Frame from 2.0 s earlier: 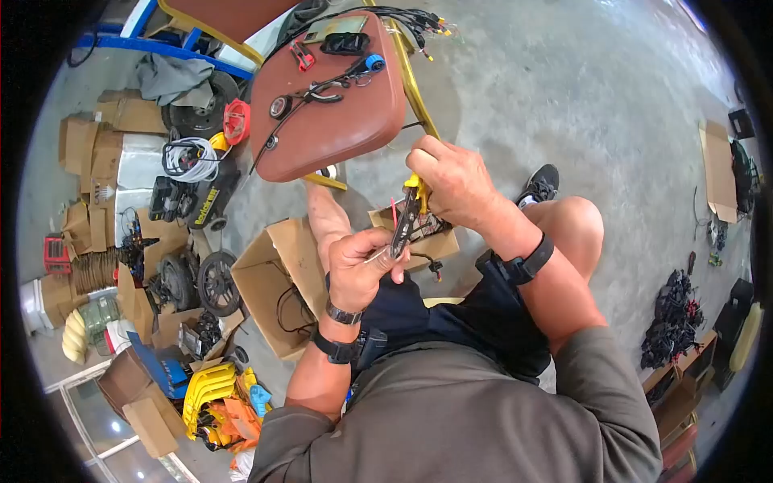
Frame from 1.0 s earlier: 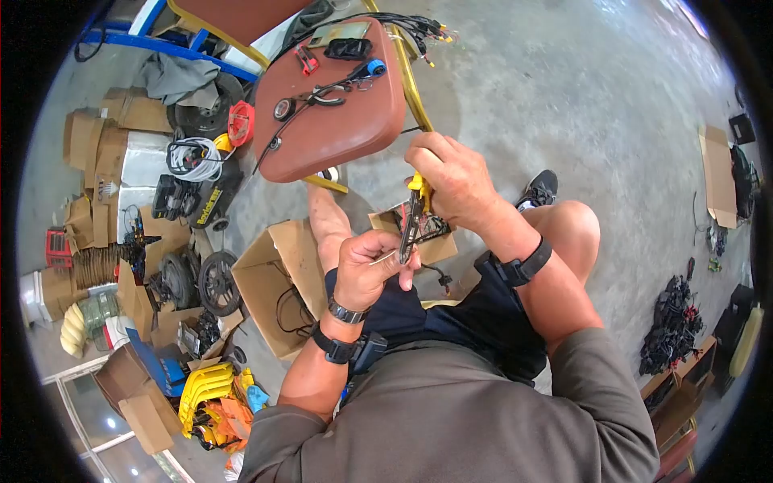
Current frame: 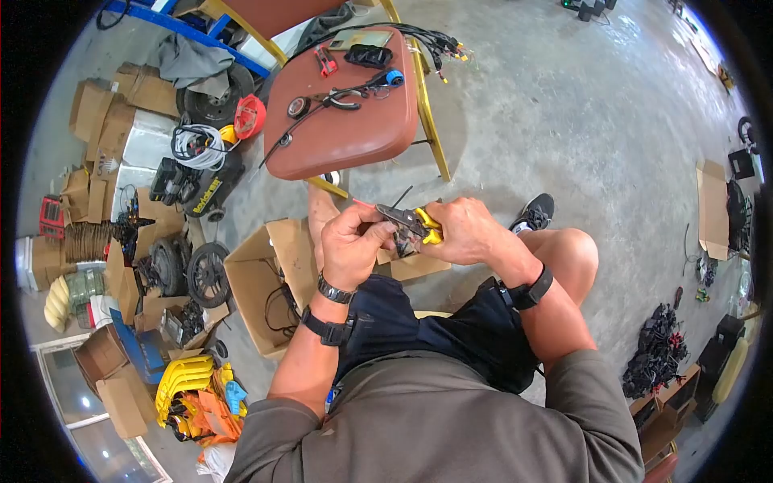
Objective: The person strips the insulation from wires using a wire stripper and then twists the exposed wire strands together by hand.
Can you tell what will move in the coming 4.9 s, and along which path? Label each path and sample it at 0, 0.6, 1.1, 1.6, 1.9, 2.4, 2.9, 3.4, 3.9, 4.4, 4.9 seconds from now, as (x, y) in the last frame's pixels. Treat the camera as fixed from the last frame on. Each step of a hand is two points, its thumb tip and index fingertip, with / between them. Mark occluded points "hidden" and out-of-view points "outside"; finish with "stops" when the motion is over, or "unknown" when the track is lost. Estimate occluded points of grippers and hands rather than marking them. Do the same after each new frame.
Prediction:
yellow-handled wire stripper: (418, 223) (430, 232) (419, 243) (412, 251) (414, 251) (412, 251) (409, 253) (410, 251) (417, 243) (415, 237) (415, 227)
short black cable with split wire ends: (384, 225) (388, 227) (381, 240) (371, 249) (371, 251) (368, 256) (364, 255) (363, 256) (362, 268) (346, 259) (350, 242)
left hand: (391, 225)/(386, 219) (395, 226)/(390, 222) (399, 241)/(392, 240) (395, 246)/(380, 259) (394, 248)/(376, 260) (394, 250)/(370, 268) (388, 250)/(369, 270) (385, 250)/(371, 264) (375, 262)/(376, 262) (357, 255)/(361, 247) (363, 236)/(359, 228)
right hand: (426, 243)/(440, 225) (436, 249)/(439, 233) (421, 259)/(417, 240) (410, 267)/(412, 249) (411, 266)/(412, 248) (409, 262)/(406, 243) (411, 262)/(401, 241) (416, 258)/(401, 237) (422, 254)/(419, 241) (416, 251)/(413, 233) (417, 242)/(409, 224)

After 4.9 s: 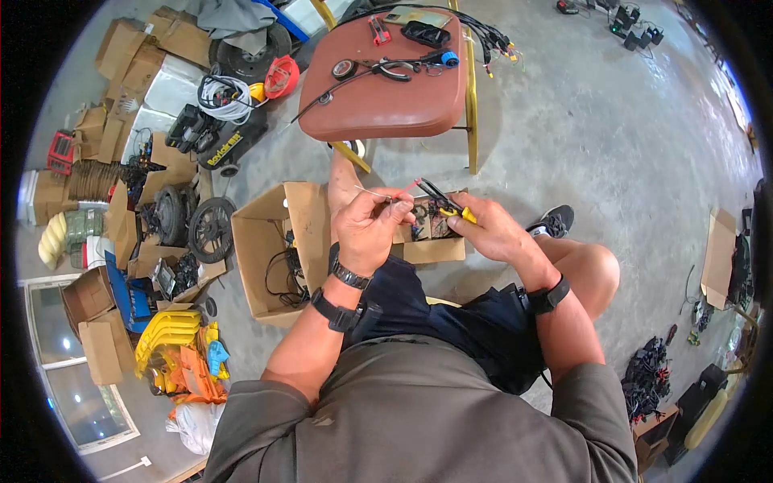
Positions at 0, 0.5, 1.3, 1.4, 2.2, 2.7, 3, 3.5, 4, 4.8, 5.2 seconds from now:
yellow-handled wire stripper: (453, 206) (453, 217) (450, 217) (449, 218) (446, 221) (437, 213) (437, 211) (438, 211) (435, 213) (444, 218) (446, 220)
short black cable with split wire ends: (389, 208) (416, 223) (421, 227) (422, 229) (436, 242) (433, 233) (432, 242) (428, 249) (432, 241) stops
left hand: (404, 203)/(401, 194) (418, 208)/(415, 200) (420, 214)/(414, 212) (421, 213)/(414, 214) (420, 214)/(414, 214) (422, 216)/(425, 212) (417, 218)/(423, 212) (414, 220)/(422, 217) (419, 219)/(420, 217) (424, 217)/(416, 218) (426, 216)/(421, 216)
right hand: (454, 221)/(446, 203) (451, 228)/(441, 204) (449, 229)/(444, 206) (449, 231)/(445, 207) (445, 231)/(443, 205) (458, 223)/(438, 190) (451, 219)/(435, 185) (456, 218)/(439, 182) (452, 220)/(435, 188) (451, 231)/(439, 200) (457, 230)/(443, 199)

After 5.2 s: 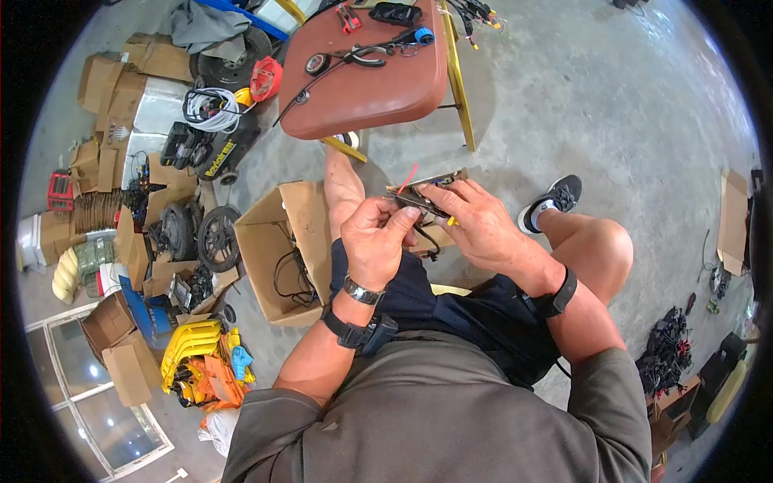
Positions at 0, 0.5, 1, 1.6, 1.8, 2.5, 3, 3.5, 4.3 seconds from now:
yellow-handled wire stripper: (434, 211) (442, 215) (443, 219) (444, 229) (442, 230) (434, 223) (437, 222) (432, 218) (432, 216)
short black cable with split wire ends: (419, 231) (410, 225) (406, 223) (398, 226) (397, 227) (391, 219) (395, 217) (395, 215) (404, 229)
left hand: (412, 209)/(406, 210) (411, 212)/(410, 211) (418, 213)/(416, 213) (427, 223)/(411, 233) (422, 225)/(405, 238) (420, 215)/(399, 234) (422, 214)/(401, 233) (418, 209)/(391, 236) (415, 209)/(409, 230)
right hand: (447, 220)/(428, 190) (444, 227)/(433, 198) (444, 233)/(441, 210) (440, 241)/(443, 226) (437, 240)/(441, 227) (433, 234)/(435, 218) (434, 233)/(437, 221) (428, 228)/(432, 214) (431, 227)/(435, 215)

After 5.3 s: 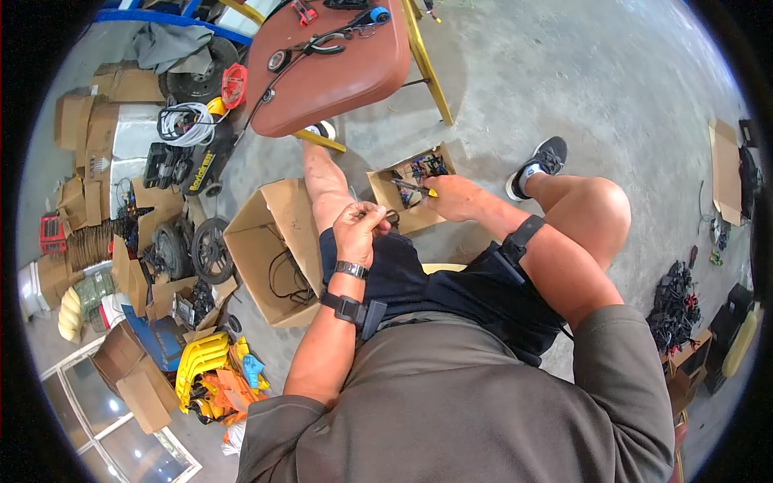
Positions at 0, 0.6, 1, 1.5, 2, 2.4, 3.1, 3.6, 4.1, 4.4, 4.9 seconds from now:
yellow-handled wire stripper: (424, 190) (413, 175) (410, 172) (407, 179) (419, 155) (456, 150) (443, 198) (445, 193) stops
short black cable with split wire ends: (389, 217) (390, 197) (404, 193) (415, 221) (330, 221) (311, 245) (363, 240) (401, 225) (407, 228) (407, 227) (403, 220)
left hand: (380, 208)/(373, 211) (374, 198)/(378, 189) (355, 172)/(347, 157) (355, 182)/(361, 159) (278, 179)/(293, 172) (289, 224)/(304, 216) (355, 213)/(366, 218) (402, 223)/(408, 226) (411, 231)/(413, 221) (412, 228)/(412, 222) (408, 221)/(409, 216)
right hand: (424, 203)/(428, 191) (407, 192)/(404, 182) (398, 183)/(397, 185) (397, 197)/(394, 199) (399, 168)/(400, 164) (424, 166)/(426, 162) (417, 204)/(418, 196) stops

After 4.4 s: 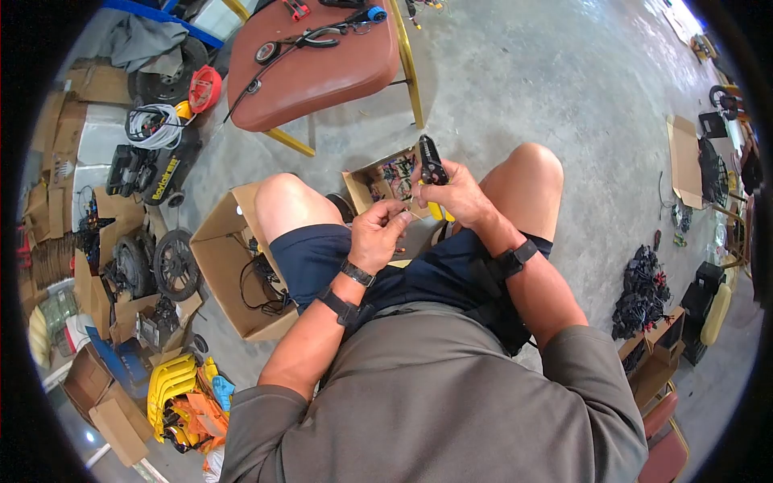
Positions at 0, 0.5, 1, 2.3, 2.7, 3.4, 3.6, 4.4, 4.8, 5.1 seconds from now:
yellow-handled wire stripper: (435, 180) (436, 178) (434, 189) (340, 66) stops
short black cable with split wire ends: (403, 214) (399, 208) (375, 205) (404, 213) (416, 220) (418, 223) (419, 219) (417, 215) (414, 212) (416, 207)
left hand: (406, 216)/(406, 210) (402, 210)/(401, 205) (380, 201)/(382, 200) (401, 214)/(404, 214) (415, 225)/(417, 223) (418, 227)/(418, 221) (418, 224)/(418, 223) (414, 220)/(416, 215) (415, 213)/(418, 216) (416, 209)/(421, 214)
right hand: (418, 192)/(415, 181) (417, 189)/(415, 181) (425, 205)/(421, 182) (422, 199)/(416, 198) (438, 205)/(431, 201) (439, 206)/(434, 202) (440, 204)/(434, 200) (436, 195)/(431, 194) (436, 191)/(433, 190) (441, 189)/(439, 188)

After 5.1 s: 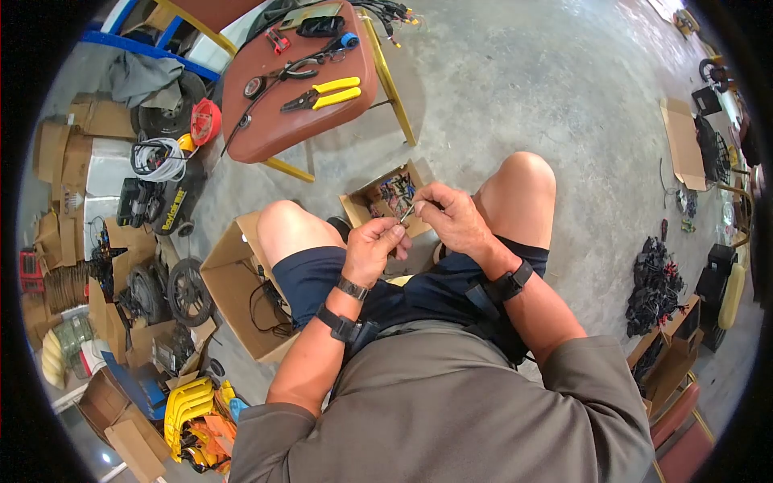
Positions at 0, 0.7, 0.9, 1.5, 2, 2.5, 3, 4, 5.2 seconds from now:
short black cable with split wire ends: (400, 225) (402, 220) (402, 219) (402, 216) (402, 231) (389, 209) (399, 221) (397, 233) (399, 220)
left hand: (400, 226)/(406, 231) (401, 222)/(409, 228) (399, 219)/(408, 224) (399, 215)/(407, 221) (398, 230)/(400, 242) (390, 214)/(391, 210) (402, 223)/(400, 217) (393, 235)/(399, 238) (393, 221)/(399, 223)
right hand: (421, 205)/(419, 204) (424, 205)/(421, 202) (424, 204)/(422, 200) (421, 204)/(421, 199) (419, 222)/(415, 218) (421, 194)/(419, 203) (418, 204)/(417, 208) (415, 218)/(409, 221) (410, 217)/(410, 217)

